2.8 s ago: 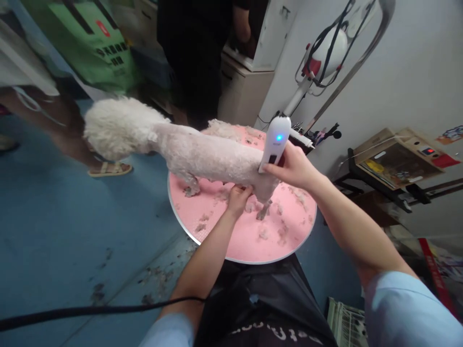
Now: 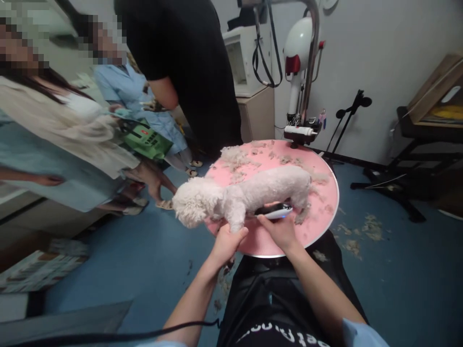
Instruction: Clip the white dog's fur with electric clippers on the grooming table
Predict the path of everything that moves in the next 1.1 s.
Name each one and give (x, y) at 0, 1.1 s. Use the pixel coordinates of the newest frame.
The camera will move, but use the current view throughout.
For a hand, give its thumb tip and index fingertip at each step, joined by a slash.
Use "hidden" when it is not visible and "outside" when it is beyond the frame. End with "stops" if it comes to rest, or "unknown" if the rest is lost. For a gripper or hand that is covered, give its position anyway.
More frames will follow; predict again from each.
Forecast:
white electric clippers: (275, 212) (239, 240)
small white dog: (246, 196) (230, 196)
left hand: (249, 228)/(240, 236) (230, 235)/(225, 236)
right hand: (261, 211)/(267, 204) (246, 221)/(242, 219)

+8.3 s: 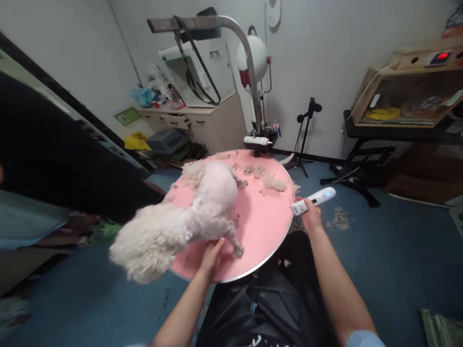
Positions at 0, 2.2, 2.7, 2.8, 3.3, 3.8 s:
white electric clippers: (313, 200) (293, 180) (278, 200) (277, 201) (246, 198) (236, 199)
small white dog: (199, 214) (196, 202) (205, 198) (205, 197) (223, 186) (212, 184)
left hand: (225, 232)/(221, 230) (237, 193)/(235, 198) (241, 198)/(242, 201) (240, 197)/(241, 200) (222, 180)/(222, 189) (221, 183)/(221, 193)
right hand: (299, 196)/(302, 199) (283, 179)/(285, 188) (276, 191)/(275, 203) (275, 193)/(274, 204) (240, 195)/(244, 200) (230, 195)/(233, 201)

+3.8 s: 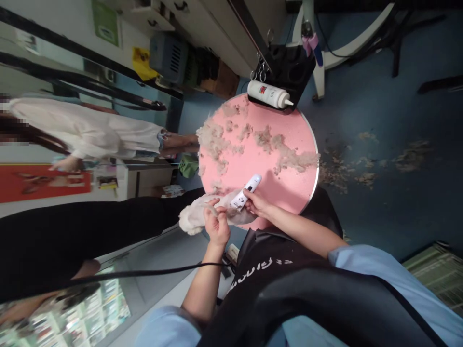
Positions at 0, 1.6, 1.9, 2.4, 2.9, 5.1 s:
white electric clippers: (247, 192) (265, 180) (239, 174) (252, 183) (254, 184) (249, 207)
small white dog: (216, 210) (202, 211) (201, 215) (208, 212) (204, 214) (185, 207)
left hand: (222, 212)/(226, 212) (204, 205)/(214, 211) (192, 213)/(203, 218) (186, 220)/(199, 224) (184, 218)/(197, 223) (194, 191)/(204, 188)
right hand: (240, 189)/(244, 194) (253, 181)/(258, 182) (231, 181)/(238, 179) (246, 184)/(247, 189) (247, 185)/(249, 190) (224, 200)/(226, 187)

